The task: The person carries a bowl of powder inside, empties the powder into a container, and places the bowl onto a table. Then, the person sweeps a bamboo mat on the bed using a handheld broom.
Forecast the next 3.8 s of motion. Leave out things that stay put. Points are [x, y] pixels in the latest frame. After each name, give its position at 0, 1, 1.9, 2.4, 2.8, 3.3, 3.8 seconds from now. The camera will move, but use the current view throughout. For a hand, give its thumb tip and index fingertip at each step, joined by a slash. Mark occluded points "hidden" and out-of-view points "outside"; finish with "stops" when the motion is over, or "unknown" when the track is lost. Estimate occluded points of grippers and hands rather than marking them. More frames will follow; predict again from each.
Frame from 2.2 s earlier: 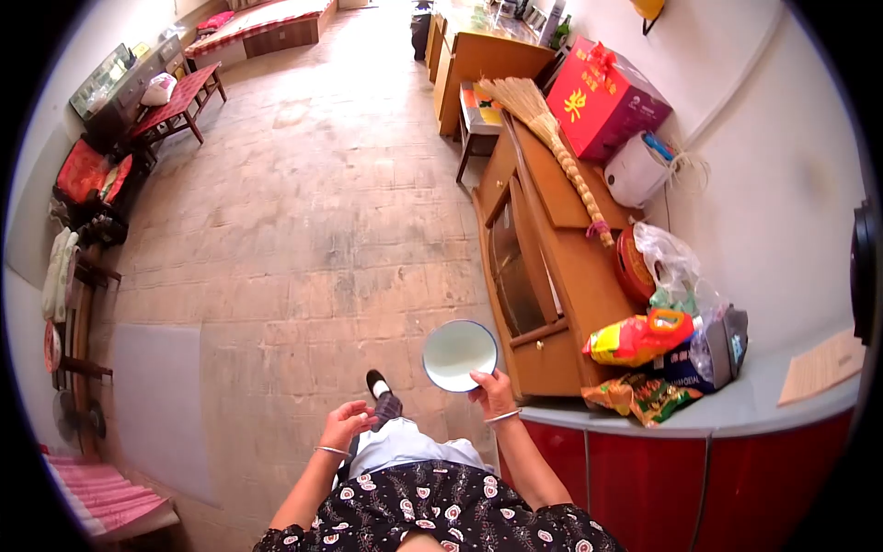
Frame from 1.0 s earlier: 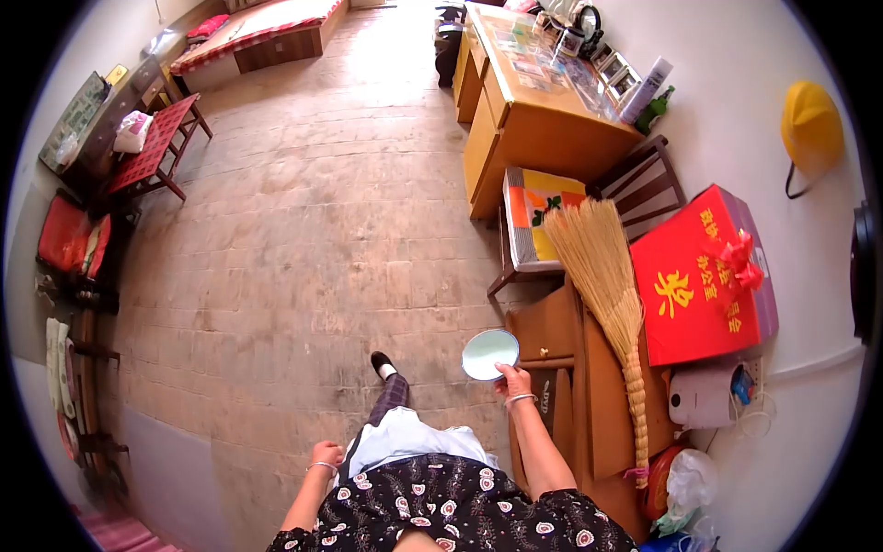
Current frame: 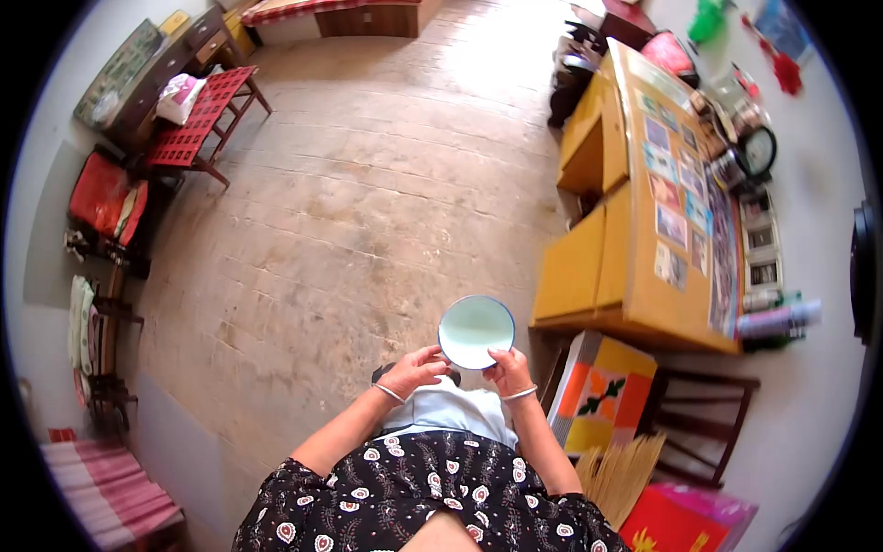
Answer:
white enamel bowl with blue rim: [476, 331] [469, 59] outside outside outside outside outside
left hand: [443, 363]/[446, 351] [458, 86]/[460, 88] [458, 9]/[460, 12] [441, 4]/[441, 7] outside/[403, 2] outside outside
right hand: [492, 350]/[488, 346] [504, 99]/[496, 108] [493, 20]/[486, 26] [492, 4]/[489, 9] outside outside outside

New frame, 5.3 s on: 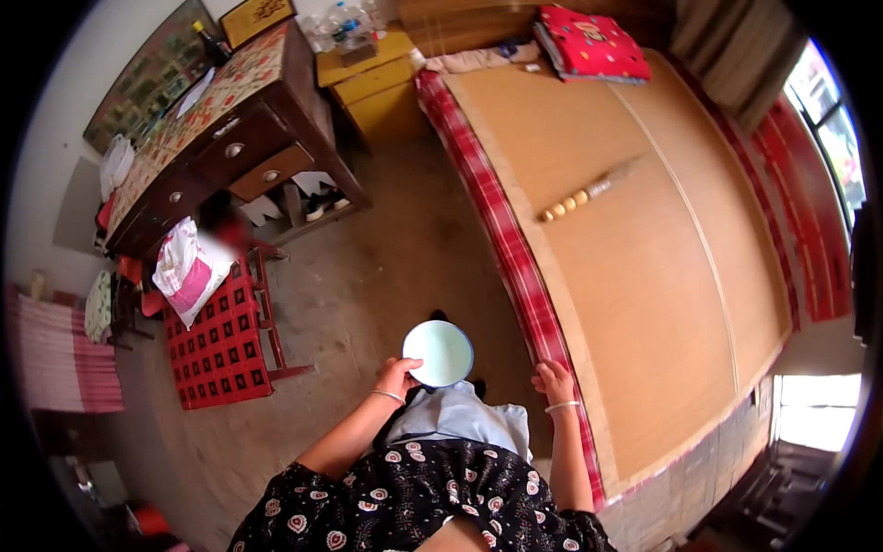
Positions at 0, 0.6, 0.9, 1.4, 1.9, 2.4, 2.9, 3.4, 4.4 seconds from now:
white enamel bowl with blue rim: [437, 353] [306, 113] [264, 84] [241, 93] [229, 97] [238, 81] [238, 81] [238, 81] hidden
small straw hand broom with taped middle: [596, 189] [596, 189] [596, 189] [596, 189] [596, 189] [596, 189] [599, 189] [500, 120] [624, 186]
left hand: [418, 359]/[424, 357] [300, 128]/[306, 130] [260, 99]/[264, 100] [233, 98]/[238, 106] [222, 108]/[228, 112] [314, 93]/[316, 98] [495, 150]/[493, 135] [500, 145]/[497, 129] [505, 143]/[501, 129]
right hand: [541, 365]/[540, 360] [540, 288]/[537, 292] [546, 265]/[543, 270] [515, 224]/[512, 231] [508, 212]/[507, 219] [535, 222]/[539, 231] [546, 199]/[568, 206] [504, 152]/[507, 151] [580, 193]/[583, 196]

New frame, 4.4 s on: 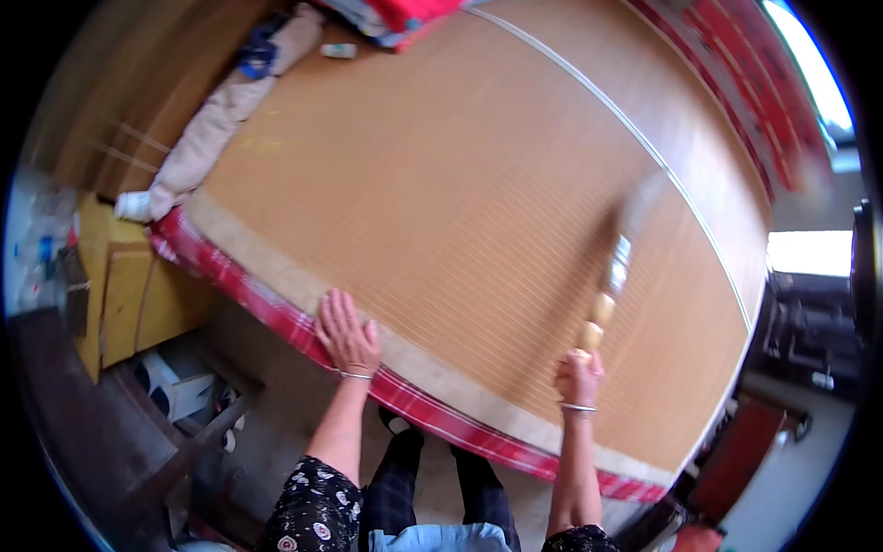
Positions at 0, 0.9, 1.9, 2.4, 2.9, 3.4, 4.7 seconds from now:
small straw hand broom with taped middle: [620, 262] [580, 296] [695, 223] [665, 201] [665, 203] [664, 203] [674, 79]
left hand: [372, 319]/[345, 293] [499, 287]/[488, 255] [504, 280]/[489, 246] [510, 268]/[495, 234] [569, 101]/[558, 74] [568, 101]/[555, 73] unknown
right hand: [565, 352]/[571, 352] [578, 388]/[583, 388] [667, 265]/[665, 274] [644, 254]/[655, 259] [644, 255]/[655, 259] [645, 254]/[654, 259] [659, 90]/[660, 98]

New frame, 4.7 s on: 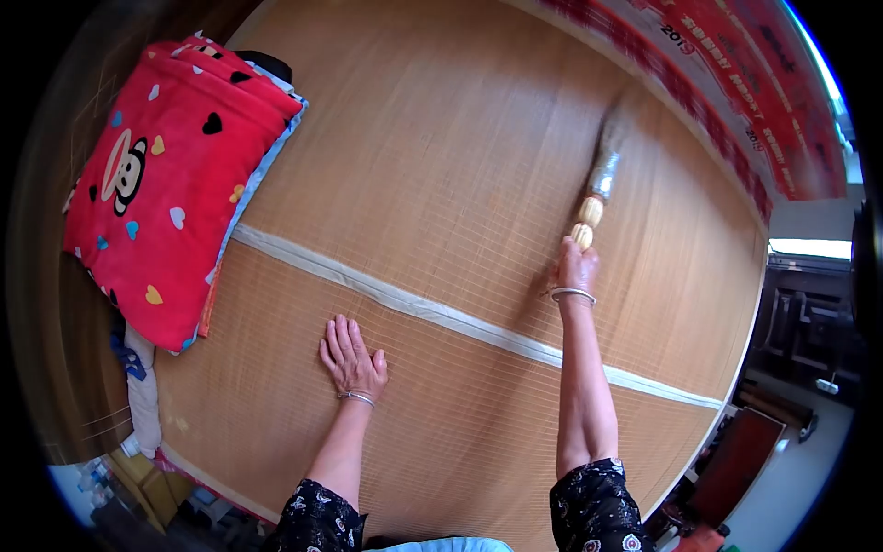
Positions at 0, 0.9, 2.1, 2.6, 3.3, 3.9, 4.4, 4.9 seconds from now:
small straw hand broom with taped middle: [604, 171] [516, 151] [499, 130] [595, 106] [556, 117] [436, 19] outside [597, 7]
right hand: [561, 238]/[562, 251] [514, 248]/[530, 233] [496, 228]/[510, 217] [555, 166]/[560, 171] [524, 195]/[547, 177] [436, 89]/[447, 67] outside [594, 43]/[593, 50]

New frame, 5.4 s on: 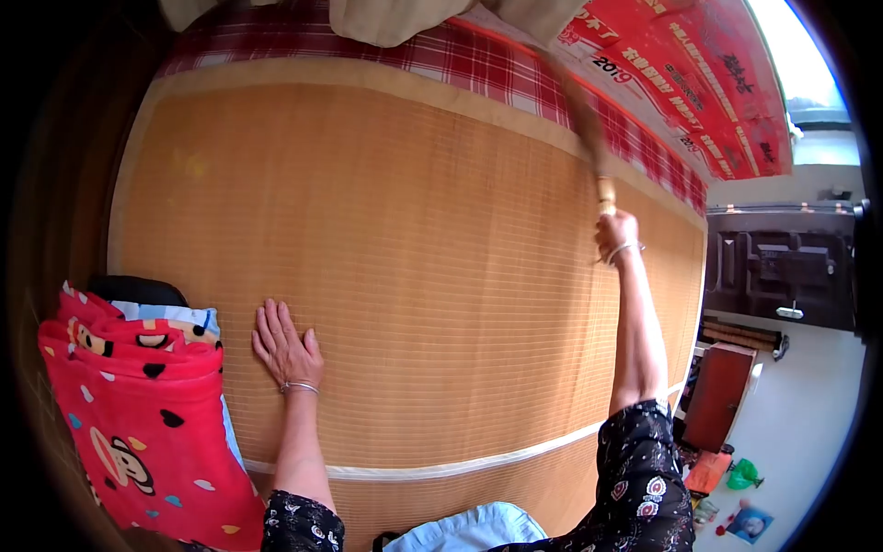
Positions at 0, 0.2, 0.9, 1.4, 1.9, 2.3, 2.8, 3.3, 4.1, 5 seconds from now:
small straw hand broom with taped middle: [596, 152] [578, 155] [507, 267] [514, 265] [515, 277] [653, 289] [649, 352] [631, 403] [623, 323] [622, 287]
left hand: [307, 331]/[278, 303] [308, 330]/[279, 302] [310, 331]/[285, 305] [398, 354]/[374, 335] [458, 363]/[443, 346] [460, 362]/[446, 346] [459, 359]/[445, 346] stops
right hand: [595, 214]/[594, 212] [583, 231]/[583, 220] [522, 346]/[543, 329] [521, 343]/[546, 329] [543, 342]/[560, 323] [633, 350]/[641, 344] [625, 410]/[628, 406] [614, 449]/[617, 447] [604, 381]/[624, 376] [625, 351]/[642, 335]

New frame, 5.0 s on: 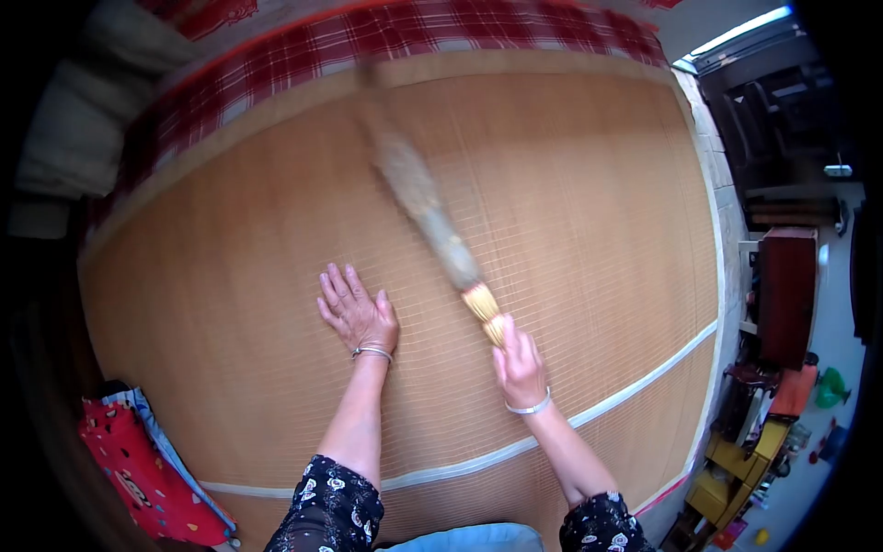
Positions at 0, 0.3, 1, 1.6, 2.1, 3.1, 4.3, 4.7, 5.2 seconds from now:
small straw hand broom with taped middle: [447, 246] [541, 96] [676, 78] [649, 156] [582, 221] [728, 186] [703, 108] [723, 162] [719, 244]
right hand: [500, 346]/[512, 317] [599, 169]/[592, 147] [682, 147]/[682, 124] [653, 253]/[673, 230] [605, 301]/[631, 286] [715, 240]/[728, 233] [709, 166]/[715, 153] [709, 217]/[719, 205] [696, 306]/[708, 297]

